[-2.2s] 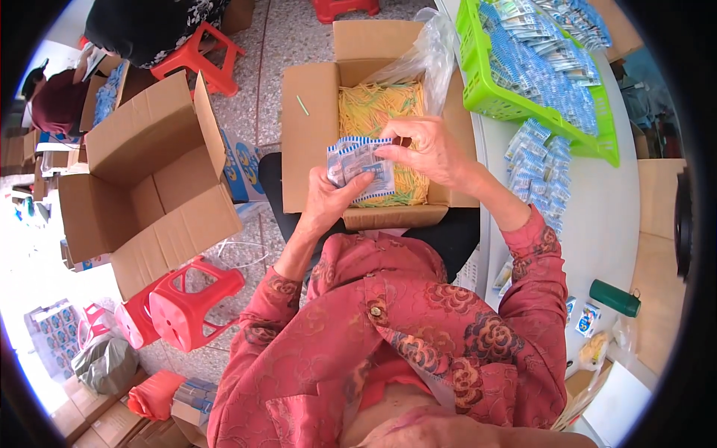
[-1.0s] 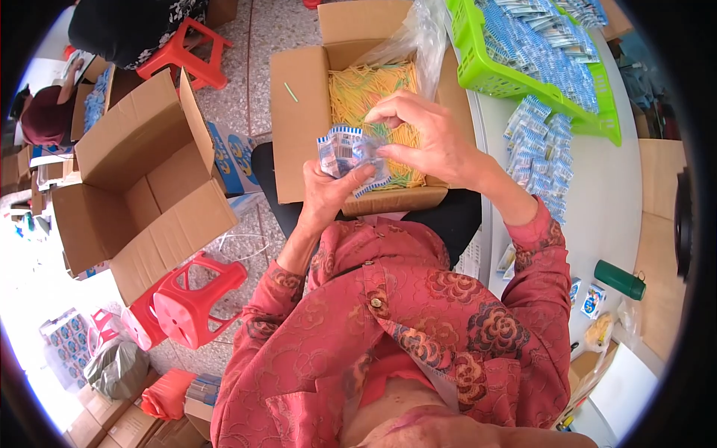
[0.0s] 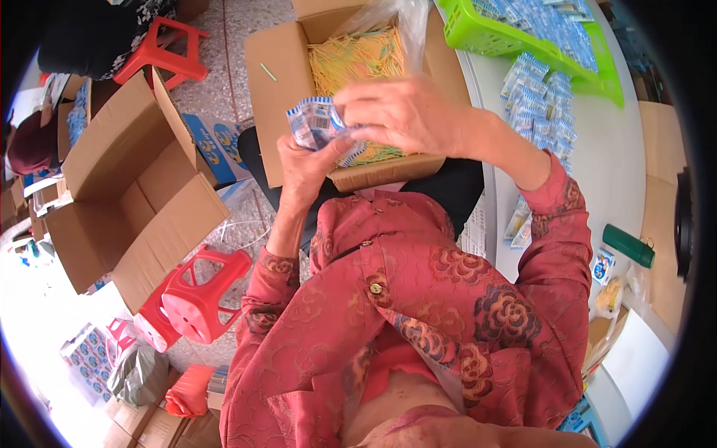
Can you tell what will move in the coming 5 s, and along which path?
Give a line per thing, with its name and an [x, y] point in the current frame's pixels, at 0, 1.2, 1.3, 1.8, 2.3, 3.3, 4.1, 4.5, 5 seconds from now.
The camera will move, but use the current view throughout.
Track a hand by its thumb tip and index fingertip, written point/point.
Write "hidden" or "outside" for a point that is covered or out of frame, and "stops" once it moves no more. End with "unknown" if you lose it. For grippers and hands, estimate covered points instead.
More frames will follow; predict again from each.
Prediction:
clear packet with blue striped edges: [334, 134] [318, 137] [321, 137] [325, 127] [333, 148] [322, 143] [323, 145] stops
clear packet with blue striped edges: [308, 120] [289, 134] [293, 134] [308, 127] [315, 145] [293, 139] [294, 142] [293, 141] [294, 148]
left hand: [347, 137]/[339, 125] [328, 139]/[316, 129] [329, 141]/[316, 126] [334, 135]/[330, 129] [339, 156]/[337, 151] [325, 146]/[316, 134] [326, 151]/[316, 137] [326, 150]/[315, 137] [327, 156]/[315, 141]
right hand: [361, 135]/[350, 118] [381, 99]/[384, 99] [377, 96]/[380, 95] [338, 121]/[332, 109] [347, 144]/[346, 135] [375, 107]/[382, 102] stops

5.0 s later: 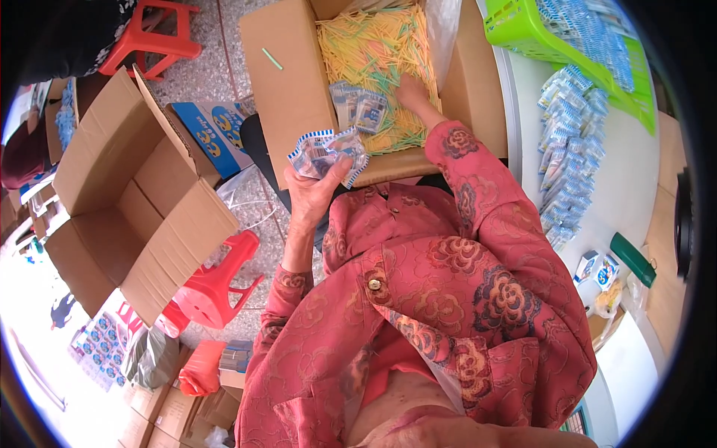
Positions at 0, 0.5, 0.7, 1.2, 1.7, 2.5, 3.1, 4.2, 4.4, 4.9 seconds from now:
clear packet with blue striped edges: [344, 156] [351, 166] [352, 168] [355, 171] [373, 177] [394, 166] [408, 182] [401, 171] [399, 165] [383, 149]
clear packet with blue striped edges: [309, 152] [319, 160] [319, 163] [323, 167] [346, 166] [372, 153] [376, 154] [372, 156] [373, 156] [340, 160]
bunch of yellow and green sticks: [392, 81] [402, 106] [397, 129] [402, 131] [420, 121] [436, 139] [445, 147] [428, 165] [425, 174] [375, 132]
pale green stick: hidden hidden hidden hidden hidden [460, 117] [475, 132] [458, 153] [462, 139] [486, 131]
left hand: [347, 163]/[333, 144] [355, 171]/[347, 153] [356, 174]/[349, 156] [361, 183]/[340, 154] [374, 182]/[370, 167] [391, 174]/[388, 163] [400, 181]/[398, 174] [399, 176]/[399, 162] [399, 176]/[397, 165] [377, 163]/[378, 148]
right hand: [396, 88]/[402, 85] [391, 106]/[386, 106] [386, 128]/[381, 127] [388, 131]/[390, 143] [405, 110]/[400, 127] [424, 124]/[414, 147] [425, 151]/[386, 151] [427, 169]/[371, 115] [424, 158]/[370, 103] [441, 119]/[413, 111]

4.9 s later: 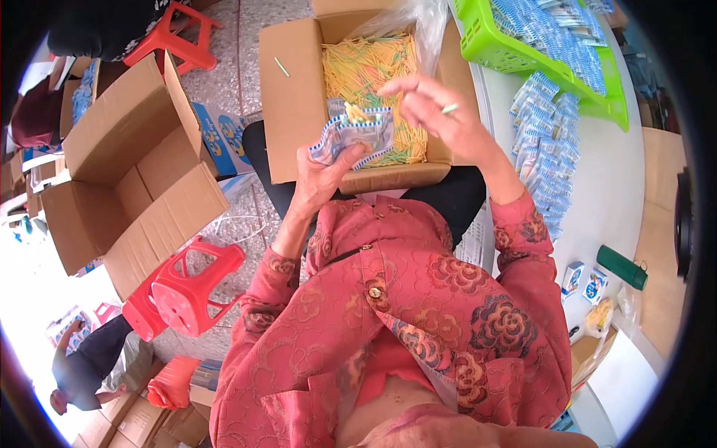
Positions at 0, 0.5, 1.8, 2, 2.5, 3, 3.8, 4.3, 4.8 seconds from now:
clear packet with blue striped edges: [365, 134] [392, 100] hidden hidden hidden hidden hidden hidden hidden
clear packet with blue striped edges: [328, 142] [322, 115] [345, 121] [364, 105] [368, 126] [368, 131] [357, 139] [325, 99] [307, 130]
bunch of yellow and green sticks: [360, 120] [387, 93] hidden hidden hidden hidden hidden hidden hidden
pale green stick: [449, 109] [441, 106] outside [444, 89] [402, 118] [398, 109] [390, 114] [360, 64] hidden
left hand: [359, 146]/[361, 135] [339, 123]/[348, 113] [359, 132]/[356, 122] [387, 126]/[382, 118] [388, 149]/[383, 140] [366, 148]/[366, 147] [363, 151]/[351, 155] [329, 117]/[318, 120] [317, 139]/[305, 146]
right hand: [410, 98]/[389, 97] [420, 82]/[426, 88] outside [419, 81]/[410, 64] [385, 132]/[394, 118] [384, 120]/[378, 105] [378, 144]/[372, 112] [347, 83]/[345, 72] [393, 103]/[400, 110]

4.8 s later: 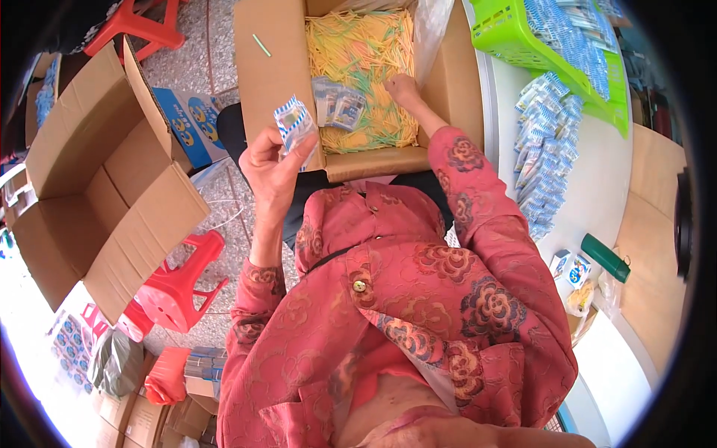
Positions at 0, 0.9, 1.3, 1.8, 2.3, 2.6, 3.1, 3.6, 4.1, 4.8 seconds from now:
clear packet with blue striped edges: [296, 127] [310, 135] [316, 133] [322, 145] [345, 151] [358, 161] [355, 152] [348, 141] [317, 139] [331, 146]
bunch of yellow sticks: hidden hidden hidden [379, 121] [408, 94] [395, 122] [381, 135] [347, 129] [319, 131] [332, 142]
left hand: [308, 137]/[295, 146] [321, 148]/[308, 153] [328, 149]/[318, 150] [334, 163]/[321, 166] [349, 165]/[338, 165] [359, 166]/[350, 163] [363, 159]/[354, 153] [357, 158]/[355, 139] [330, 157]/[328, 142] [335, 156]/[336, 142]
right hand: [380, 81]/[387, 88] [370, 94]/[377, 90] [374, 94]/[383, 90] [374, 123]/[376, 120] [399, 98]/[394, 94] [387, 133]/[383, 124] [375, 148]/[377, 136] [377, 162]/[358, 122] [377, 107]/[378, 103] [387, 107]/[389, 109]

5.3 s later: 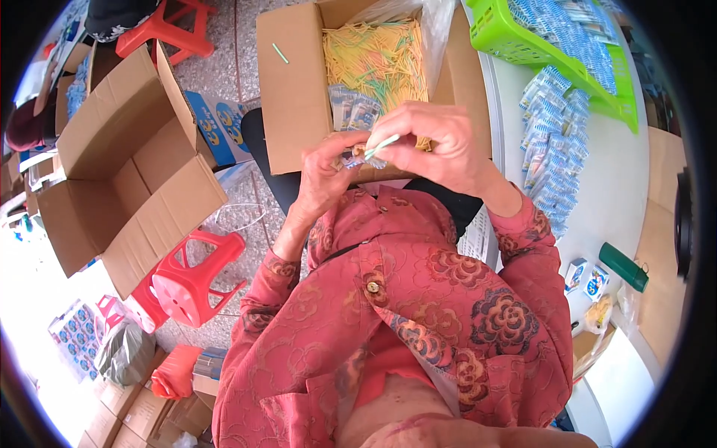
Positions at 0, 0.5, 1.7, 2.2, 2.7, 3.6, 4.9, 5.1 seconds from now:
clear packet with blue striped edges: [358, 156] [355, 148] [365, 124] [368, 120] [372, 114] [385, 99] outside hidden
bunch of yellow sticks: [358, 150] [357, 145] [367, 134] [368, 132] [371, 126] [384, 111] hidden hidden
left hand: [358, 161]/[366, 137] [360, 161]/[361, 141] [369, 142]/[367, 122] [360, 129]/[358, 119] [358, 124]/[359, 106] [373, 117]/[369, 103] [346, 148]/[348, 141] [337, 143]/[341, 136]
right hand: [388, 148]/[380, 139] [373, 151]/[363, 136] [385, 119]/[380, 116] [380, 121]/[377, 113] [383, 118]/[373, 107] [394, 101]/[388, 83] outside unknown

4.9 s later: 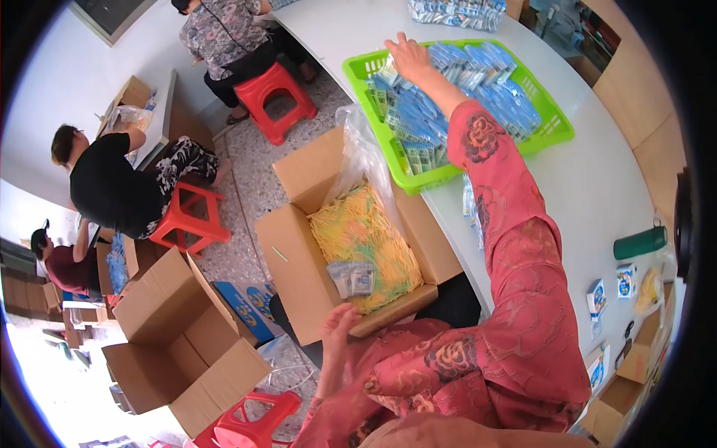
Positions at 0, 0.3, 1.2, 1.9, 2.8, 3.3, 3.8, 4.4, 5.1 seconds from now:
small pile of filled blue striped packets: hidden hidden [518, 309] [518, 309] [507, 298] [507, 300] [509, 296] [511, 296] [505, 294]
left hand: [346, 312]/[348, 306] [338, 312]/[340, 305] [454, 256]/[443, 232] [466, 244]/[449, 222] [481, 241]/[462, 215] [497, 313]/[489, 273] [507, 295]/[499, 261] [508, 295]/[505, 270] [543, 314]/[561, 284]
right hand: [395, 59]/[388, 45] [428, 70]/[426, 44] [546, 305]/[565, 272] [536, 316]/[552, 292] [508, 316]/[526, 297] [541, 297]/[565, 271] [533, 291]/[545, 258] [534, 293]/[538, 266] [534, 313]/[546, 291]

